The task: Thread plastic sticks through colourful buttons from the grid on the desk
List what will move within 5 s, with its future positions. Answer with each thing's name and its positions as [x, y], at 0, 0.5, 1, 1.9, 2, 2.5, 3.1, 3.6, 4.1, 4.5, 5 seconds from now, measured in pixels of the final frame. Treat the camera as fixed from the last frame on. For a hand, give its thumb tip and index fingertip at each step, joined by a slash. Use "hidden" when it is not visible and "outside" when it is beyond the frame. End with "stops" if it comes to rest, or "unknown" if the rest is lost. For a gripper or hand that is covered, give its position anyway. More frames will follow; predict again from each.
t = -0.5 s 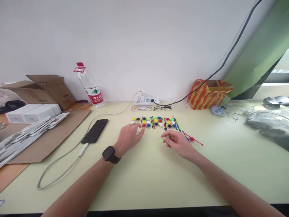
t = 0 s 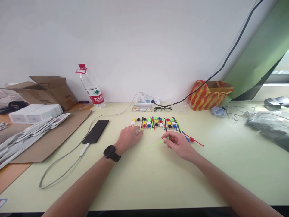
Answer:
green plastic stick: [160, 142] [161, 142] [160, 143] [159, 136] [159, 135] [163, 138] [162, 140] [162, 141] [162, 141] [161, 139] [158, 141]
left hand: [142, 131]/[140, 133] [141, 135]/[141, 128] [140, 130]/[140, 126] [161, 143]/[161, 139] [162, 144]/[161, 137] [163, 143]/[165, 138] [161, 144]/[163, 139] [161, 144]/[163, 140] [161, 144]/[163, 140] [160, 140]/[163, 140] [158, 138]/[158, 135]
right hand: [164, 139]/[163, 140] [165, 139]/[163, 141] [165, 140]/[163, 141] [169, 133]/[167, 133] [168, 133]/[167, 133] [163, 138]/[163, 139] [166, 141]/[162, 144] [166, 142]/[162, 144] [166, 142]/[162, 144] [165, 140]/[163, 143] [168, 137]/[163, 131]

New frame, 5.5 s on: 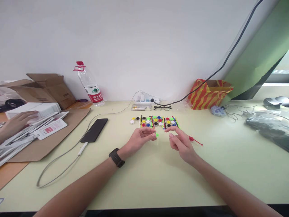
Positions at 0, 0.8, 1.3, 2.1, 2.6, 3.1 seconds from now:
green plastic stick: [157, 138] [161, 145] [158, 138] [160, 145] [158, 144] [158, 138]
left hand: [157, 136]/[156, 133] [159, 140]/[159, 138] [157, 137]/[157, 136] [160, 140]/[159, 138] [158, 138]/[158, 137] [157, 137]/[157, 136]
right hand: [170, 134]/[165, 131] [164, 139]/[165, 139] [169, 137]/[166, 132] [162, 140]/[164, 137] [167, 139]/[166, 131] [166, 135]/[166, 133]

